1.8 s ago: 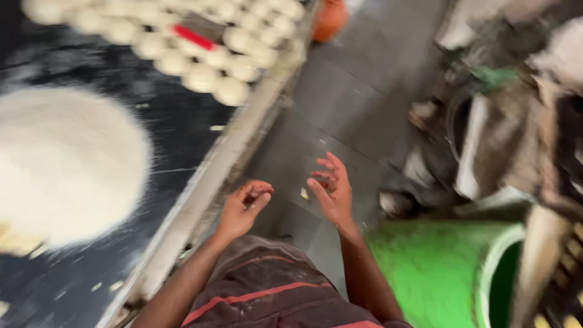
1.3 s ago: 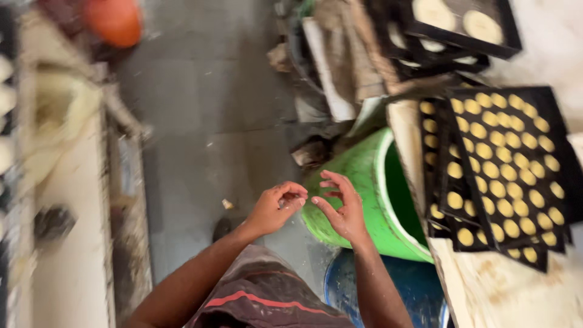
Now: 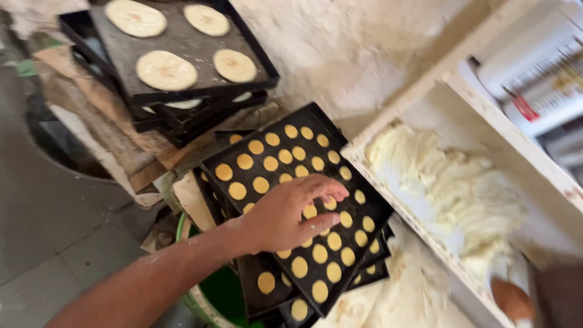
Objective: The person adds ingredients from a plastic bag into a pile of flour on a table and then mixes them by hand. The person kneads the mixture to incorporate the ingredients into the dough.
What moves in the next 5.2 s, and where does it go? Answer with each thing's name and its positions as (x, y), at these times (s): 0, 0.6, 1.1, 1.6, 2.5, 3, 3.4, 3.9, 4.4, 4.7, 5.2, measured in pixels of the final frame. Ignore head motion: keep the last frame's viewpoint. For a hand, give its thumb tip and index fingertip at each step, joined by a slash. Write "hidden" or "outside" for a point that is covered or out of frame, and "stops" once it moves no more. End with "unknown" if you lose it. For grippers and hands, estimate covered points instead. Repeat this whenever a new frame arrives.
left hand: (339, 220)/(343, 195) (303, 214)/(302, 185) (453, 143)/(483, 141) outside outside outside outside outside outside outside outside
right hand: (489, 32)/(500, 25) (463, 26)/(475, 27) unknown

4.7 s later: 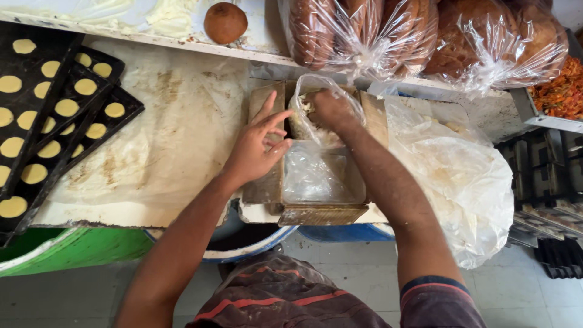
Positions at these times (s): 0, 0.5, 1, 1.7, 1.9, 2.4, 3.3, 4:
handful of cashews: hidden (326, 82) (305, 140) outside outside hidden hidden hidden
left hand: (288, 144)/(290, 111) (261, 197)/(261, 170) (267, 189)/(296, 170) outside unknown
right hand: (313, 120)/(306, 101) (310, 91)/(308, 85) (285, 146)/(281, 138) outside outside unknown

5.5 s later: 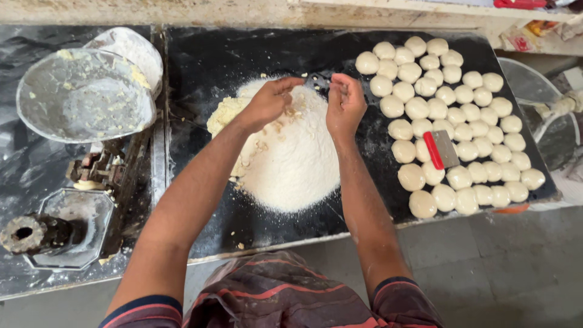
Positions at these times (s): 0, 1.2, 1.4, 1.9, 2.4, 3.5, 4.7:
handful of cashews: hidden hidden hidden hidden hidden outside (294, 78)
left hand: (288, 101)/(303, 84) outside outside outside outside outside (283, 76)/(291, 71)
right hand: (333, 86)/(335, 75) outside outside unknown

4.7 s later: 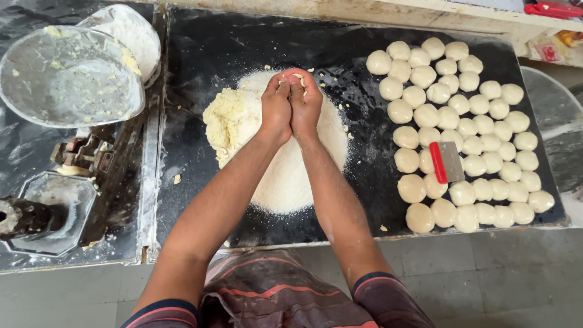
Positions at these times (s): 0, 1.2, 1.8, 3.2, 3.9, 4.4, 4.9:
handful of cashews: (295, 82) (295, 113) (295, 114) hidden hidden hidden hidden
left hand: (284, 79)/(293, 73) (274, 79)/(283, 86) (289, 86)/(292, 83) (275, 205)/(281, 214) outside outside outside
right hand: (293, 78)/(286, 76) (309, 89)/(304, 76) (315, 80)/(312, 65) (337, 320)/(337, 312) outside outside outside

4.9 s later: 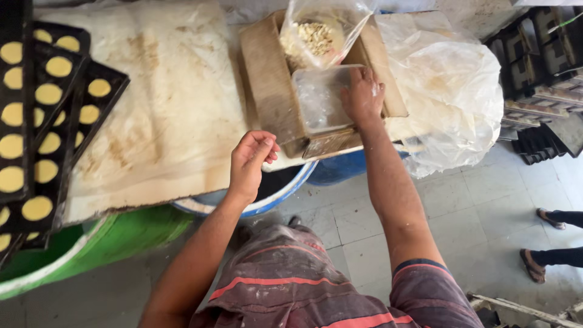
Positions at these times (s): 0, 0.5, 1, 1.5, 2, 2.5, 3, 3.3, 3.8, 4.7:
clear plastic tub: (328, 98) (370, 67) (409, 47) stops
small whitish plastic bag: hidden (322, 122) (322, 122) (322, 122) (323, 104) (354, 66) (331, 97) (330, 94) hidden hidden
knotted bag of greenish-brown seeds: hidden hidden hidden hidden hidden (322, 112) (319, 124) (321, 121) (339, 72) (377, 49)
crumpled clear plastic packet: hidden (313, 124) (313, 124) (313, 124) (313, 124) (313, 124) (313, 124) (313, 124) (306, 108) (302, 79)
left hand: (269, 139)/(273, 139) (285, 63)/(286, 60) (308, 112)/(312, 93) (295, 119)/(292, 119) (301, 108)/(299, 109) (308, 118)/(299, 109) (309, 114)/(311, 109) (311, 109)/(318, 101) (330, 63)/(330, 57) (378, 27)/(378, 20)
right hand: (345, 89)/(353, 71) (419, 37)/(423, 33) (433, 66)/(436, 65) (412, 53)/(418, 41) (330, 114)/(312, 103) (384, 43)/(380, 33) (336, 106)/(340, 104) (339, 99)/(343, 94) (357, 86)/(353, 64) (335, 89)/(389, 49)

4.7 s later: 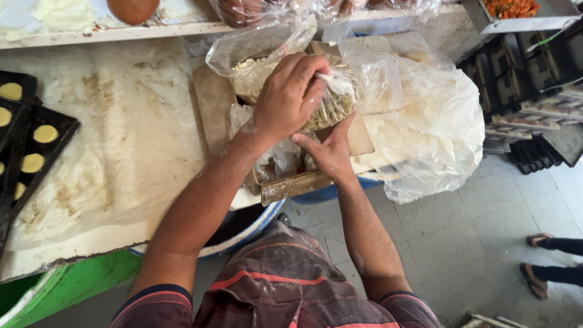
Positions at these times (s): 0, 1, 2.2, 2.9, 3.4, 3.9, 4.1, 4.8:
knotted bag of greenish-brown seeds: (330, 96) (254, 168) outside outside outside outside outside outside
crumpled clear plastic packet: (248, 132) (284, 134) hidden hidden hidden hidden hidden hidden
left hand: (324, 77)/(324, 70) (244, 179)/(235, 161) outside outside outside outside outside outside
right hand: (292, 133)/(347, 92) (254, 193)/(269, 137) outside outside outside outside outside outside

